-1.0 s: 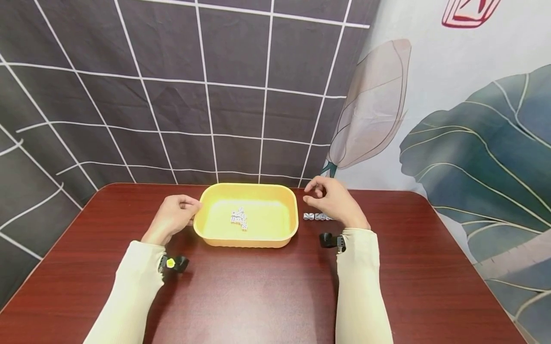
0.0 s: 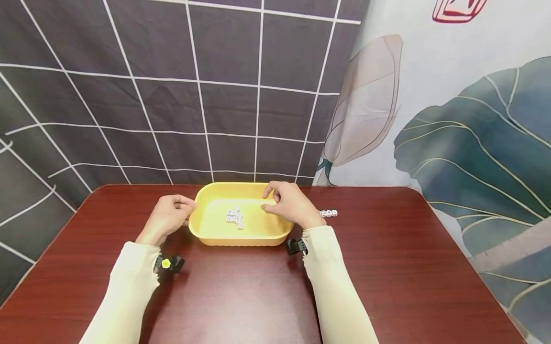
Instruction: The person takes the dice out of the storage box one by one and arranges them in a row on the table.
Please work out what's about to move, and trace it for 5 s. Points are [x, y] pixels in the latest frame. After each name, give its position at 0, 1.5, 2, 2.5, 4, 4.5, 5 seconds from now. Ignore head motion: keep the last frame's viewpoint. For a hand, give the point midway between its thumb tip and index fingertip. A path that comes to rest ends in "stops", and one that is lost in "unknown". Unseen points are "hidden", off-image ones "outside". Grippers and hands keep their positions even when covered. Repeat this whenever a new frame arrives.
small white die: [240, 226] [242, 224] [246, 219] [256, 211] [293, 197] [307, 194] [321, 195]
right hand: [267, 204] [247, 228] [250, 223] [261, 216] [298, 201] [311, 198] [326, 199]

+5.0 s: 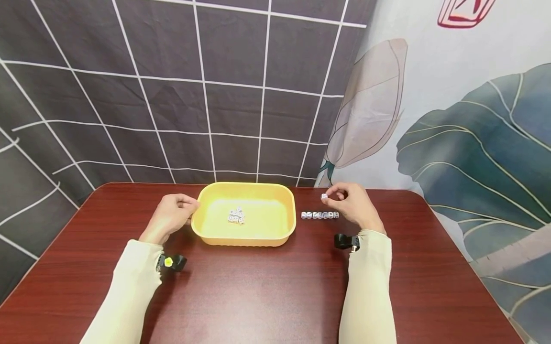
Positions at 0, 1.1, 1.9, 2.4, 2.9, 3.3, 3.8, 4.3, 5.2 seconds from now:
small white die: [324, 197] [344, 208] [341, 214] stops
right hand: [328, 200] [349, 212] [348, 216] [347, 213] [339, 202] [328, 197] [313, 196] [296, 196] [264, 206]

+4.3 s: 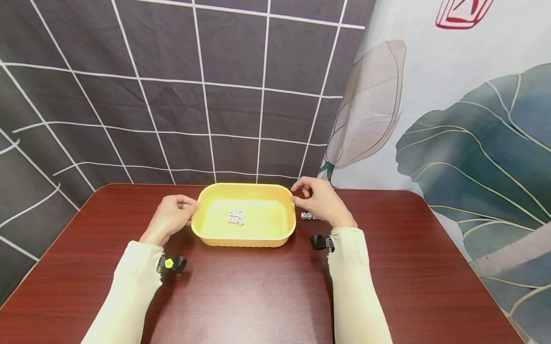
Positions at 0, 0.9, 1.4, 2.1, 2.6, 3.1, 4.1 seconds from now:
small white die: [241, 222] [241, 222] [241, 222] [241, 221] [243, 219] [248, 215] [264, 207]
right hand: [295, 196] [264, 206] [251, 219] [246, 225] [248, 223] [253, 219] [267, 212]

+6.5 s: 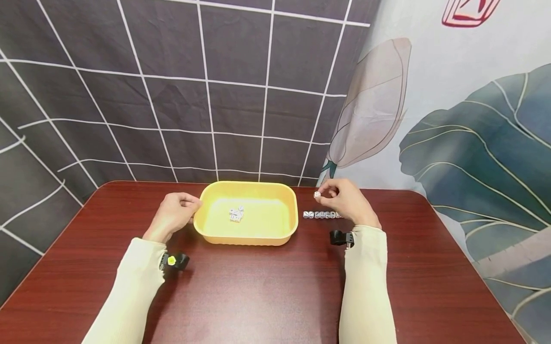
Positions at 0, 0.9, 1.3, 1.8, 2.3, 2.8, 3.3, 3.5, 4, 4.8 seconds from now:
small white die: [317, 195] [336, 196] [346, 200] [349, 208] [347, 212] stops
right hand: [322, 199] [343, 199] [352, 203] [355, 211] [353, 215] [354, 211] [340, 199] [333, 197] [313, 195] [287, 197]

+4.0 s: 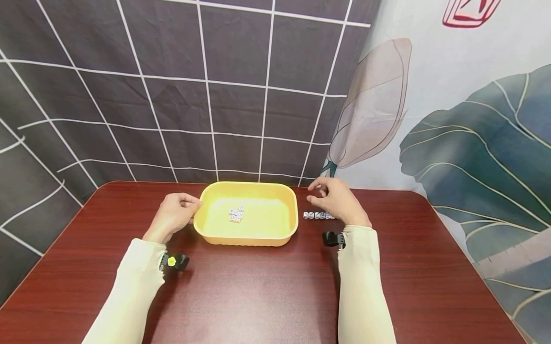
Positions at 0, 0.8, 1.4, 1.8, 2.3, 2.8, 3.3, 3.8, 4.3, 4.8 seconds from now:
small white die: [240, 210] [240, 210] [240, 210] [240, 210] [240, 210] [241, 210] [244, 214] [246, 218] [249, 215] [254, 210]
right hand: [313, 196] [287, 197] [270, 204] [261, 208] [252, 213] [246, 212] [250, 218] [250, 220] [252, 218] [257, 214]

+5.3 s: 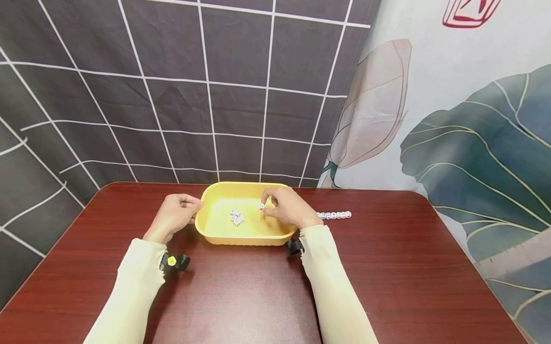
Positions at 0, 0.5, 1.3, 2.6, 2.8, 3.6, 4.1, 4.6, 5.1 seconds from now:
small white die: [262, 206] [270, 203] [286, 198] [315, 193] [319, 193] [339, 195] [349, 200] [353, 206] [354, 213]
right hand: [266, 210] [274, 208] [291, 204] [319, 198] [324, 197] [345, 198] [355, 203] [359, 209] [360, 216]

